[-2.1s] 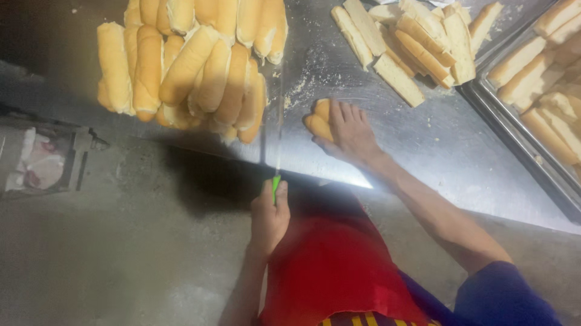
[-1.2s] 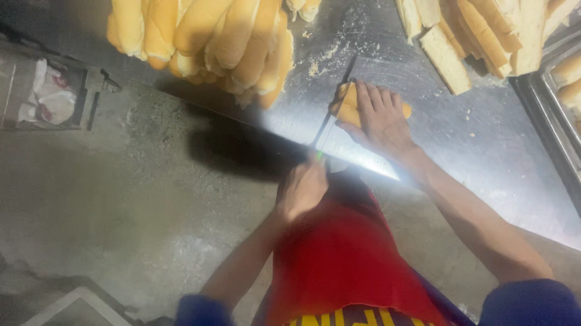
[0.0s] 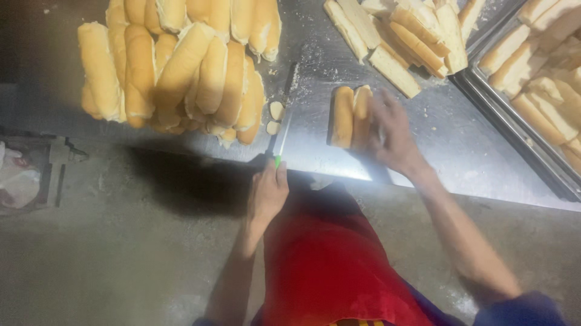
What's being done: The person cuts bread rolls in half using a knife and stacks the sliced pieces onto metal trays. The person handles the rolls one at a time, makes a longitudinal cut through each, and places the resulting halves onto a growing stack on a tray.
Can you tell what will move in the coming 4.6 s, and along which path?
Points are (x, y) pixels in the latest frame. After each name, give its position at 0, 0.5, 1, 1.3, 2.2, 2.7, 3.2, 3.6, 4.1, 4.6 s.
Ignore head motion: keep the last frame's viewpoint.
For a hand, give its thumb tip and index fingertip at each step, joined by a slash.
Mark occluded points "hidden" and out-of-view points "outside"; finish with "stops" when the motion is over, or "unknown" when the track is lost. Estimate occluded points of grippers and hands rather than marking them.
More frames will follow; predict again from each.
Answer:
green-handled knife: (286, 122) (296, 131) (299, 148) (305, 121) (275, 127) (312, 120) (309, 135) (312, 160) (314, 142) (281, 124)
golden bread roll: (342, 117) (332, 132) (328, 127) (328, 126) (363, 100) (324, 124) (310, 127) (312, 131) (313, 129) (329, 132)
bread roll with torn side: (363, 114) (333, 114) (335, 113) (334, 114) (373, 86) (372, 93) stops
left hand: (282, 162)/(277, 167) (291, 170)/(286, 171) (293, 187)/(286, 190) (298, 174)/(291, 173) (276, 167)/(272, 171) (312, 165)/(305, 164) (307, 182)/(303, 180) (308, 197)/(304, 193) (309, 200)/(306, 196) (283, 158)/(278, 158)
right hand: (367, 132)/(370, 101) (322, 146)/(321, 97) (311, 137)/(322, 97) (310, 137)/(320, 98) (368, 100)/(376, 82) (337, 110)/(347, 94) (314, 119)/(314, 95) (315, 119)/(316, 96) (319, 123)/(321, 100) (337, 140)/(327, 110)

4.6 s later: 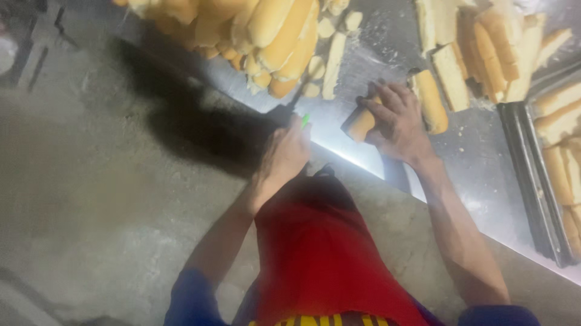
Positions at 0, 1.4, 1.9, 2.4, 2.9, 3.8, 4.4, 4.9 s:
green-handled knife: (320, 91) (350, 132) (357, 108) (318, 100) (304, 63) (319, 95) (334, 86) (334, 114)
golden bread roll: (367, 118) (377, 95) (379, 96) (383, 89) (364, 84) (354, 84) (335, 84) (339, 86)
thin bread strip: (333, 66) (302, 40) stops
thin bread strip: hidden hidden (386, 66) (351, 47) (339, 44) (320, 41) stops
left hand: (308, 128)/(301, 126) (333, 168)/(327, 164) (332, 161)/(327, 164) (307, 136)/(300, 138) (321, 123)/(318, 117) (311, 142)/(303, 138) (328, 140)/(319, 135) (329, 160)/(320, 151)
right hand: (370, 129)/(371, 93) (389, 84)/(399, 64) (388, 85)/(399, 66) (388, 87)/(389, 61) (347, 76)/(369, 65) (386, 74)/(388, 55) (344, 66)/(346, 48) (351, 66)/(353, 47)

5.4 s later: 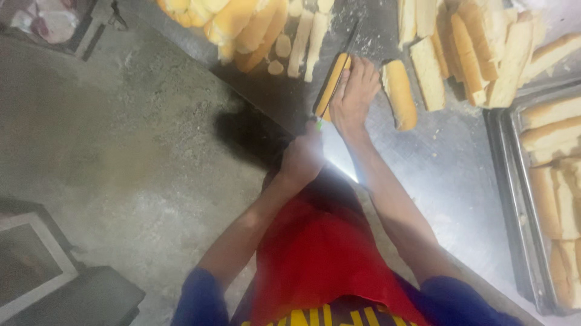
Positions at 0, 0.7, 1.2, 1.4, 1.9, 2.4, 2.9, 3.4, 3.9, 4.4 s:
green-handled knife: (335, 86) (332, 95) (247, 172) (249, 121) (275, 82) (294, 105) (302, 88) (330, 86) (331, 91) (310, 125)
golden bread roll: (334, 88) (339, 79) (337, 66) (344, 66) hidden hidden hidden hidden hidden hidden
bread roll with torn side: (399, 94) (399, 94) (399, 94) (399, 94) (399, 94) (405, 70) (331, 76) (330, 85) (326, 84) (323, 84)
left hand: (314, 151)/(312, 145) (316, 134)/(308, 134) (243, 212)/(241, 215) (239, 171)/(239, 177) (260, 129)/(256, 140) (281, 149)/(276, 156) (292, 130)/(286, 137) (313, 126)/(306, 125) (299, 150)/(295, 144) (291, 160)/(292, 156)
right hand: (348, 70)/(356, 53) (343, 71)/(359, 48) (331, 67)/(358, 38) (351, 68)/(378, 51) (472, 69)/(504, 38) (383, 91)/(412, 57) (334, 73)/(372, 53) (343, 83)/(361, 61) (341, 83)/(355, 62) (338, 79)/(353, 59)

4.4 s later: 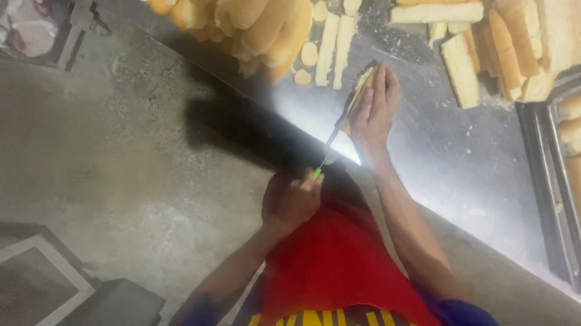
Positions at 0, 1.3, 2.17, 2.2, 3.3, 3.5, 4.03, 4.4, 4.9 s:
green-handled knife: (336, 136) (373, 96) (343, 138) (342, 141) (386, 125) (395, 116) (391, 124) (385, 127) (395, 110)
bread roll with torn side: (360, 101) (373, 110) (374, 104) (373, 104) (408, 110) (413, 100) (416, 104) (420, 104) (413, 109)
left hand: (319, 173)/(319, 169) (351, 138)/(344, 138) (328, 180)/(325, 173) (325, 181)/(322, 174) (355, 165)/(345, 160) (360, 162)/(352, 161) (356, 167)/(348, 160) (355, 162)/(346, 151) (356, 154)/(348, 151)
right hand: (367, 90)/(380, 66) (381, 97)/(397, 74) (382, 93)/(397, 71) (382, 94)/(397, 71) (408, 95)/(420, 75) (412, 92)/(425, 72) (418, 86)/(427, 67) (417, 86)/(430, 67) (409, 94)/(423, 73)

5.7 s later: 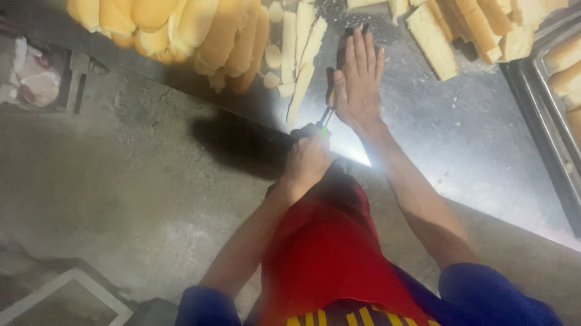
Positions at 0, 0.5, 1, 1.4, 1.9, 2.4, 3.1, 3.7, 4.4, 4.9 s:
green-handled knife: (330, 110) (255, 142) (293, 92) (328, 80) (332, 75) (336, 70) stops
bread roll with torn side: (343, 81) (347, 71) (360, 69) (397, 99) (466, 113) (501, 103) (520, 129) (522, 130) (517, 138) (515, 133)
bread roll half: hidden hidden hidden hidden hidden hidden hidden hidden outside (542, 24)
left hand: (329, 146)/(321, 145) (251, 193)/(251, 194) (281, 131)/(275, 135) (294, 117)/(287, 110) outside outside outside outside outside outside
right hand: (341, 70)/(354, 35) (357, 72)/(382, 42) (343, 83)/(391, 55) (390, 101)/(396, 87) (446, 122)/(484, 105) (492, 110)/(499, 101) (527, 126)/(514, 120) (529, 125)/(514, 117) (522, 133)/(511, 126) (523, 128)/(511, 120)

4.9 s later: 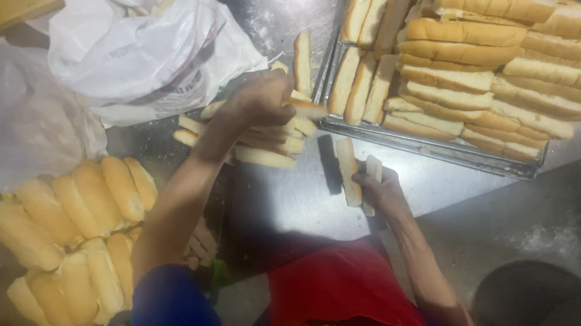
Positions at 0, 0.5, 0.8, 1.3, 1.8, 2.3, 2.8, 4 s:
bread roll with torn side: (359, 177) (363, 175) (358, 170) (359, 169) (361, 160) (365, 154) (364, 155) (380, 145)
bread roll half: (300, 107) (343, 79) (344, 78) (352, 81) stops
bread roll half: hidden (270, 91) (270, 91) (289, 80) (352, 1) outside stops
bread roll half: (302, 63) (302, 63) (302, 63) (302, 63) (302, 63) (302, 63) outside outside
bread roll half: (349, 172) (353, 170) (349, 165) (350, 164) (352, 154) (355, 148) (354, 150) (328, 73)
left hand: (286, 103)/(285, 95) (356, 89)/(340, 64) (346, 90)/(345, 66) (281, 76)/(286, 66) outside outside outside (326, 69)/(324, 63)
right hand: (356, 175)/(350, 167) (360, 174)/(354, 166) (356, 172)/(351, 164) (358, 169)/(352, 160) (359, 160)/(354, 148) (361, 155)/(356, 149) (361, 157)/(355, 151) (365, 128)/(359, 114)

